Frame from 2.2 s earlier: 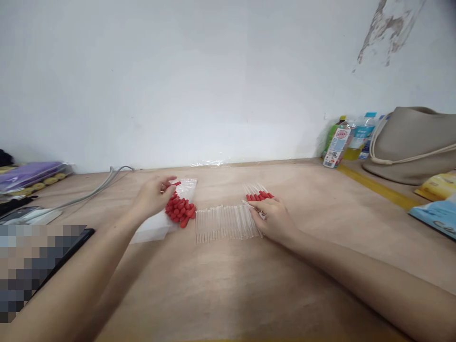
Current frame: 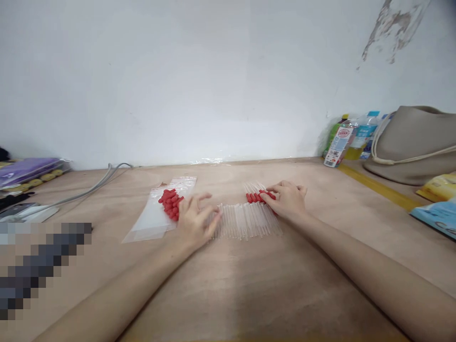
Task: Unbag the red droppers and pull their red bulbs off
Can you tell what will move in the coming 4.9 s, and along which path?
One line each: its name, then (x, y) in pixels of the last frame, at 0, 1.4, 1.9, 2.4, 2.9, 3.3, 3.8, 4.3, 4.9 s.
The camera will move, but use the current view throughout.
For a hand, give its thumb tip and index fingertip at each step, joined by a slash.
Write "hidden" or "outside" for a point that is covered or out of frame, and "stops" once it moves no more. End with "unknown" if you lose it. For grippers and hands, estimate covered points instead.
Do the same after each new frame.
red rubber bulb: (271, 196) (237, 241) (237, 245) (233, 248) (206, 210) (217, 220) (255, 221) (281, 205) (283, 210)
clear dropper tube: (262, 187) (248, 240) (245, 245) (245, 248) (272, 206) (267, 217) hidden hidden hidden
clear dropper tube: (246, 189) (246, 189) (246, 189) (246, 189) (246, 189) (246, 189) (246, 189) (252, 186) (258, 183)
left hand: (219, 211)/(217, 211) (238, 246)/(243, 239) (239, 249)/(238, 250) (232, 248)/(231, 253) (206, 215)/(213, 206) (216, 225)/(216, 216) (252, 225)/(252, 222) (268, 195)/(256, 200) (251, 197)/(246, 201)
right hand: (265, 192)/(267, 193) (249, 243)/(244, 234) (250, 249)/(244, 246) (263, 250)/(250, 247) (277, 210)/(271, 204) (265, 215)/(266, 212) (260, 223)/(254, 215) (285, 205)/(287, 207) (285, 201)/(283, 204)

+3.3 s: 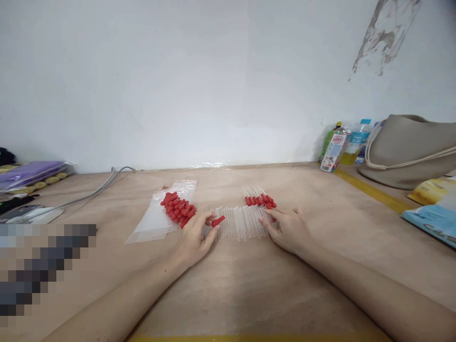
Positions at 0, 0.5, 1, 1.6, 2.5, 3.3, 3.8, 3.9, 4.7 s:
red rubber bulb: (217, 221) (253, 223) (279, 208) (280, 212) (279, 214) hidden hidden hidden hidden
red rubber bulb: (248, 200) (248, 200) (249, 199) (251, 198) hidden hidden (216, 226) (217, 225) (283, 204)
clear dropper tube: (245, 192) (245, 192) (250, 189) (256, 186) (237, 240) (242, 235) (262, 216) (257, 218) hidden
left hand: (216, 227)/(216, 218) (251, 226)/(251, 224) (266, 199)/(255, 203) (250, 200)/(245, 204) (233, 246)/(237, 238) (218, 240)/(221, 242) (213, 229)/(222, 219) (214, 228)/(222, 218) (260, 234)/(259, 213)
right hand: (263, 218)/(264, 214) (258, 225)/(252, 217) (283, 208)/(285, 210) (282, 204)/(281, 207) (246, 241)/(240, 239) (259, 238)/(248, 237) (263, 214)/(258, 214) (258, 216)/(254, 214) (280, 206)/(276, 203)

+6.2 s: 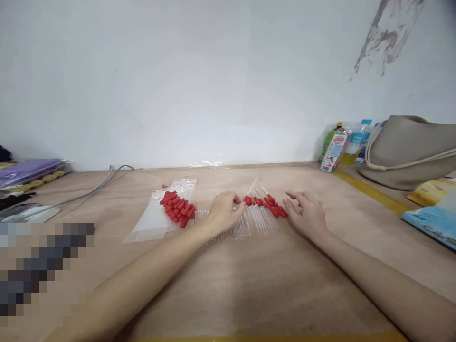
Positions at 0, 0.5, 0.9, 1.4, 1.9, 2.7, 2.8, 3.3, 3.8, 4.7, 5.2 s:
red rubber bulb: (246, 199) (224, 236) (225, 240) (226, 244) (226, 247) (166, 193) (169, 195) (218, 219) (285, 200) (291, 205) hidden
clear dropper tube: (252, 186) (240, 238) (238, 238) (236, 245) (235, 248) (235, 210) (232, 217) hidden hidden hidden hidden
red rubber bulb: hidden (246, 201) (246, 201) (246, 201) (246, 201) (246, 201) (246, 201) (246, 201) (239, 197) (230, 192) (238, 239)
clear dropper tube: hidden hidden (243, 192) (243, 192) (243, 192) (243, 192) (243, 192) (243, 192) (239, 185) (232, 176) (232, 233)
left hand: (243, 203)/(240, 206) (219, 240)/(221, 236) (229, 243)/(233, 231) (231, 247)/(234, 248) (227, 250)/(232, 250) (169, 197)/(169, 189) (171, 199)/(169, 195) (215, 226)/(213, 227) (243, 201)/(242, 202) (229, 190)/(228, 197) (238, 236)/(237, 240)
right hand: (285, 201)/(285, 195) (247, 245)/(241, 232) (248, 238)/(240, 237) (244, 250)/(236, 245) (250, 251)/(237, 246) (241, 213)/(234, 212) (233, 214)/(231, 218) (221, 221)/(225, 214) (287, 200)/(288, 200) (293, 198)/(293, 201) (243, 235)/(242, 236)

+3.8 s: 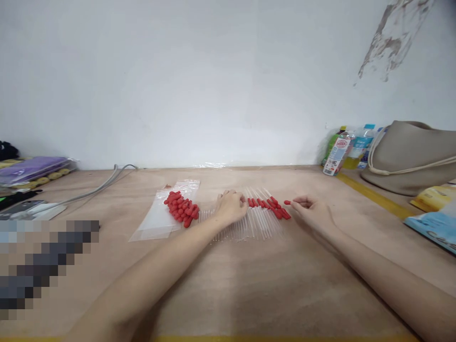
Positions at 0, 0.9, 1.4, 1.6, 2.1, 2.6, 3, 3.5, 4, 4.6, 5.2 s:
red rubber bulb: (243, 199) (233, 193) (243, 240) (254, 244) hidden hidden hidden hidden (301, 202) (295, 209) hidden
clear dropper tube: (243, 187) (236, 177) (236, 233) (243, 237) (242, 240) (239, 246) (240, 249) (225, 232) (206, 217) hidden hidden
left hand: (246, 202)/(245, 204) (232, 191)/(232, 198) (242, 237)/(241, 241) (244, 241)/(246, 239) (238, 241)/(242, 238) (234, 248)/(243, 243) (232, 251)/(241, 246) (217, 237)/(224, 233) (202, 222)/(210, 218) (215, 242)/(223, 221) (216, 232)/(225, 221)
right hand: (290, 203)/(292, 202) (296, 201)/(296, 204) (247, 236)/(246, 237) (253, 230)/(249, 238) (247, 242)/(242, 240) (251, 249)/(237, 244) (254, 250)/(240, 245) (268, 237)/(256, 228) (291, 200)/(294, 202) (286, 206)/(286, 207) (282, 199)/(283, 202)

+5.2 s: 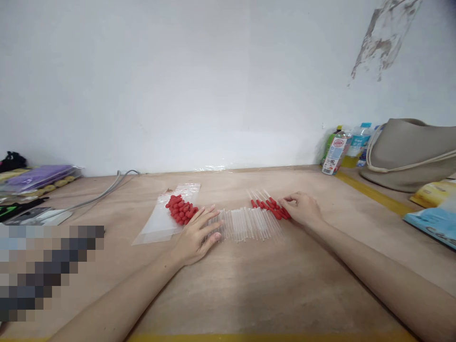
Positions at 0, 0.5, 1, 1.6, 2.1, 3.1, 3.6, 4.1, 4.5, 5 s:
red rubber bulb: (274, 203) (274, 202) (254, 234) (252, 239) (250, 244) (285, 201) (287, 204) hidden hidden hidden
clear dropper tube: (266, 193) (266, 191) (241, 235) (243, 239) (244, 243) (214, 221) hidden hidden hidden hidden
clear dropper tube: hidden hidden hidden hidden hidden hidden (268, 194) (268, 193) (257, 198) (242, 239)
left hand: (216, 233)/(225, 223) (216, 233)/(224, 222) (231, 238)/(241, 225) (239, 240)/(244, 238) (237, 245)/(243, 244) (212, 222)/(217, 224) (225, 236)/(224, 223) (225, 240)/(227, 229) (223, 232)/(229, 214) (238, 240)/(244, 237)
right hand: (281, 199)/(283, 202) (272, 193)/(275, 201) (259, 237)/(261, 241) (248, 238)/(247, 238) (253, 243)/(248, 240) (284, 205)/(284, 203) (284, 201)/(284, 204) (270, 190)/(275, 194) (263, 204)/(261, 195) (247, 240)/(244, 238)

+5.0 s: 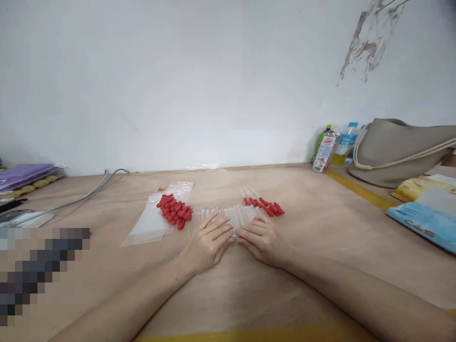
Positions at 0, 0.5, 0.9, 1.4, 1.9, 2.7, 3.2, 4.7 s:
clear dropper tube: (234, 237) (233, 241) (218, 227) (209, 204) (212, 220) hidden hidden hidden
dropper with red bulb: hidden hidden hidden hidden (262, 199) (262, 199) (261, 193) (239, 242)
left hand: (230, 238)/(236, 236) (229, 243)/(235, 242) (210, 231)/(217, 228) (203, 216)/(211, 211) (213, 224)/(218, 224) (216, 241)/(221, 221) (213, 235)/(220, 221) (232, 243)/(236, 243)
right hand: (239, 238)/(236, 236) (246, 244)/(236, 242) (260, 227)/(252, 222) (284, 196)/(285, 191) (278, 200)/(277, 202) (274, 191)/(274, 196) (256, 186)/(261, 188) (244, 243)/(241, 240)

